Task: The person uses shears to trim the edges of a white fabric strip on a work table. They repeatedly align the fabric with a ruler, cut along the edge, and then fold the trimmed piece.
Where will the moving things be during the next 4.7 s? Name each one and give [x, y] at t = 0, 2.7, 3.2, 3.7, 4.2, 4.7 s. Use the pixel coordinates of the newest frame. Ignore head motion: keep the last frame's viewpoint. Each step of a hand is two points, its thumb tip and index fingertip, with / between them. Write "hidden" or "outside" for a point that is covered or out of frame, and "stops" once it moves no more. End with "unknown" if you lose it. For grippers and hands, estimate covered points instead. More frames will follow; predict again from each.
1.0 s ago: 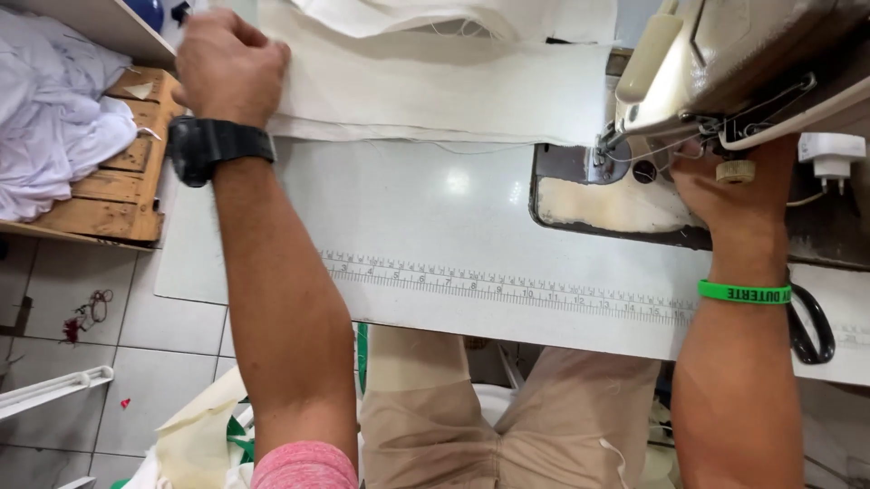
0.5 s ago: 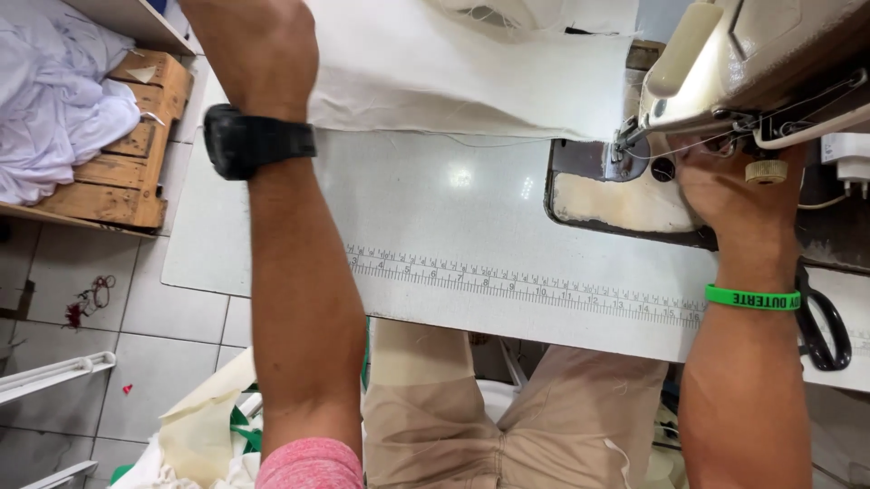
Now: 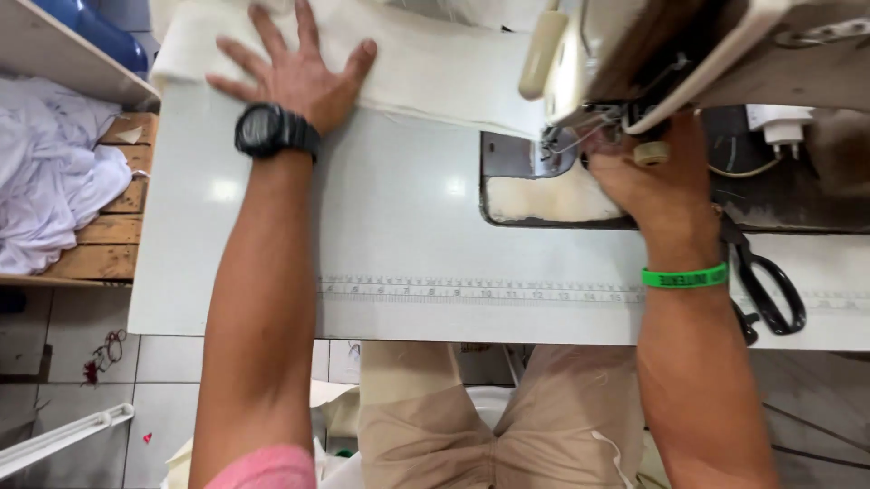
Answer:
long seamed white fabric strip: hidden [552, 319] [504, 252] [416, 240] [408, 270] [469, 320]
black metal shears: [741, 251] [741, 251] [741, 251] [741, 251] [785, 312] [650, 357]
right hand: [658, 99]/[647, 82] [585, 400]/[592, 298] [686, 259]/[673, 231] [588, 233]/[599, 208] [688, 229]/[680, 184] [602, 347]/[627, 325]

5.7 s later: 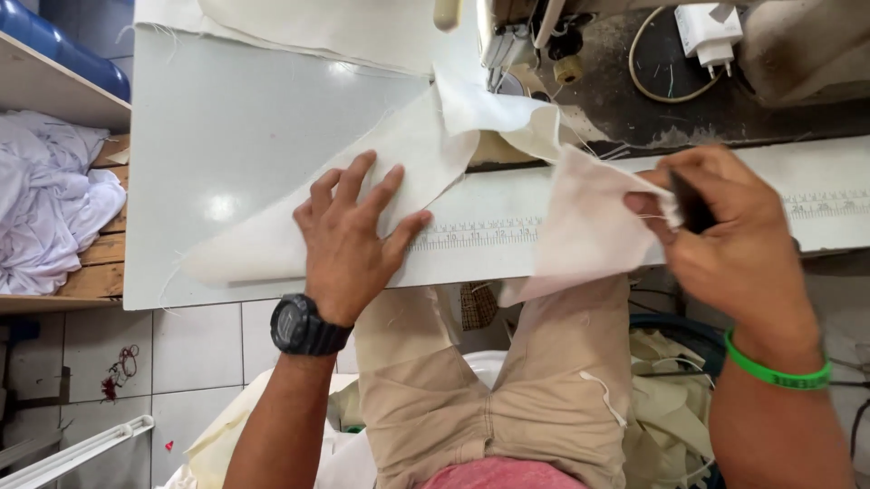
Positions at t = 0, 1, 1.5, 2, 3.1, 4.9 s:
long seamed white fabric strip: [469, 129] [441, 205] [456, 196] [432, 202] [410, 245] [516, 166]
black metal shears: [696, 206] [785, 234] outside [803, 259] [651, 269] [740, 289]
left hand: [423, 215]/[389, 167] [277, 201]/[264, 163] [244, 213]/[225, 172] [537, 301]/[519, 302] [506, 287]/[522, 273] [147, 93]/[123, 69]
right hand: [635, 213]/[639, 192] [698, 247]/[711, 219] [750, 228]/[728, 224] [689, 253]/[678, 231] [557, 291]/[538, 265] [832, 228]/[841, 186]

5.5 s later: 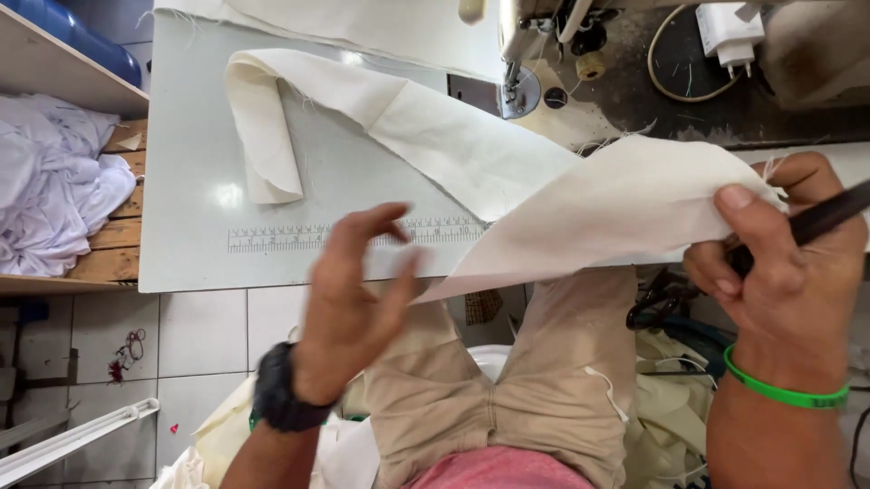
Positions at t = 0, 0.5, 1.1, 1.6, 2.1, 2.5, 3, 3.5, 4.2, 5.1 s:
long seamed white fabric strip: [523, 183] [601, 190] [296, 15] [381, 181] [381, 182] [334, 166] [341, 193] [329, 201] [350, 209] [370, 200]
black metal shears: [802, 228] [794, 240] [782, 257] [622, 275] [690, 316] [661, 341] [609, 344] [574, 300] [600, 253] [642, 282]
left hand: [418, 254]/[401, 207] [625, 335]/[577, 182] outside [355, 104]/[362, 65] [542, 294]/[529, 186] [400, 185]/[395, 165] [511, 235]/[513, 202] [537, 192]/[517, 177] [533, 180]/[520, 182] [553, 192]/[536, 191]

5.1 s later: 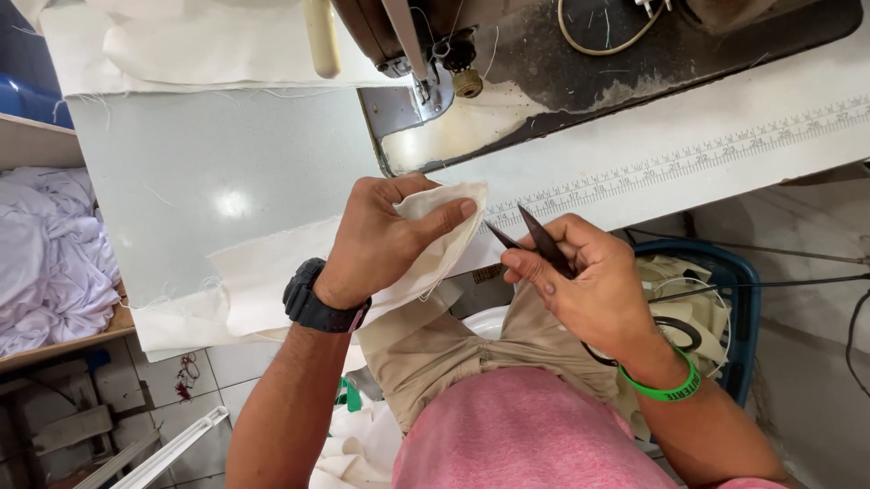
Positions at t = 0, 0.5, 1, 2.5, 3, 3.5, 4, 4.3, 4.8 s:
long seamed white fabric strip: [299, 265] [298, 268] [302, 275] [330, 287] [324, 284] [329, 288] [328, 294] [321, 291] [300, 297]
black metal shears: [571, 276] [571, 284] [572, 279] [554, 256] [558, 254] [561, 255] [564, 262] [557, 266] [630, 241]
left hand: [471, 208]/[459, 206] [475, 218]/[466, 218] [493, 246]/[481, 240] [503, 220]/[505, 228] [495, 216]/[488, 226] [501, 224]/[498, 238] [504, 241]/[505, 251] [498, 242]/[499, 244] [456, 236]/[452, 235]
right hand: [506, 254]/[518, 247] [505, 261]/[513, 255] [498, 258]/[511, 251] [513, 222]/[520, 226] [502, 229]/[513, 223] [508, 231]/[517, 225] [516, 240]/[525, 239] [511, 243]/[522, 253] [610, 205]/[629, 214]

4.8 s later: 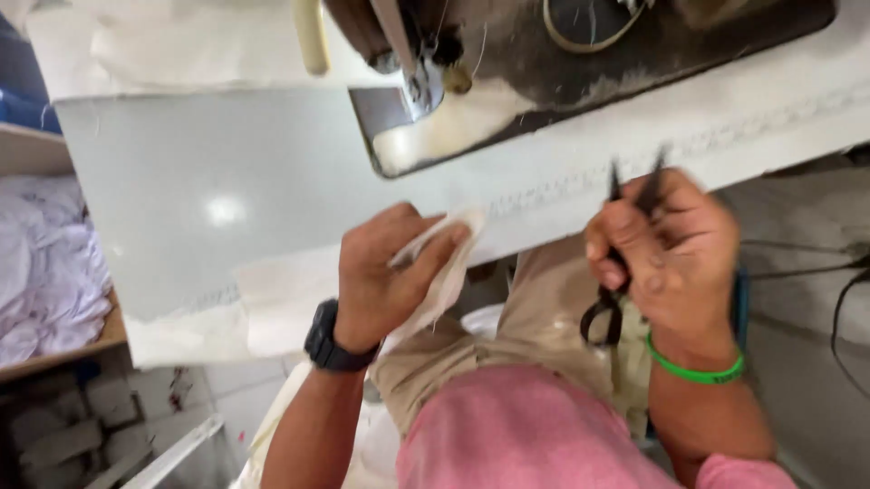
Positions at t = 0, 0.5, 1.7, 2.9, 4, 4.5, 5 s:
long seamed white fabric strip: [306, 292] [383, 232] [328, 216] [319, 215] [320, 228] stops
black metal shears: [628, 238] [614, 202] [599, 303] [566, 310] [563, 307] stops
left hand: [459, 232]/[455, 232] [338, 284]/[262, 248] [479, 260]/[482, 255] [475, 280]/[488, 274] [476, 295]/[491, 284] [478, 294]/[491, 288] [472, 287]/[479, 279]
right hand: [609, 203]/[627, 212] [565, 162]/[571, 166] [545, 291]/[554, 286] [514, 288]/[524, 264] [512, 281]/[529, 257] [506, 276]/[524, 252] [513, 273]/[531, 253]

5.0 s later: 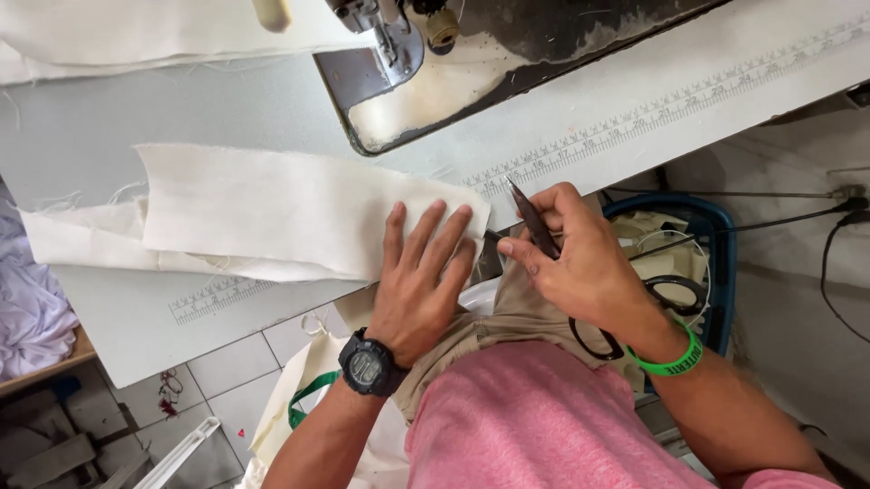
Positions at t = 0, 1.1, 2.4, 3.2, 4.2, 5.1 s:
long seamed white fabric strip: [285, 215] [286, 230] [272, 237] [291, 211] [345, 201] [403, 188]
black metal shears: [564, 265] [567, 260] [545, 274] [631, 71] [597, 51] [597, 51]
left hand: [465, 259]/[471, 250] [456, 258]/[478, 208] [450, 282]/[472, 247] [404, 156]/[390, 100] [309, 174]/[260, 144] [130, 342]/[122, 334]
right hand: [507, 239]/[523, 215] [510, 232]/[530, 209] [481, 246]/[512, 214] [600, 67]/[509, 31] [489, 95]/[494, 88] [681, 84]/[700, 53]

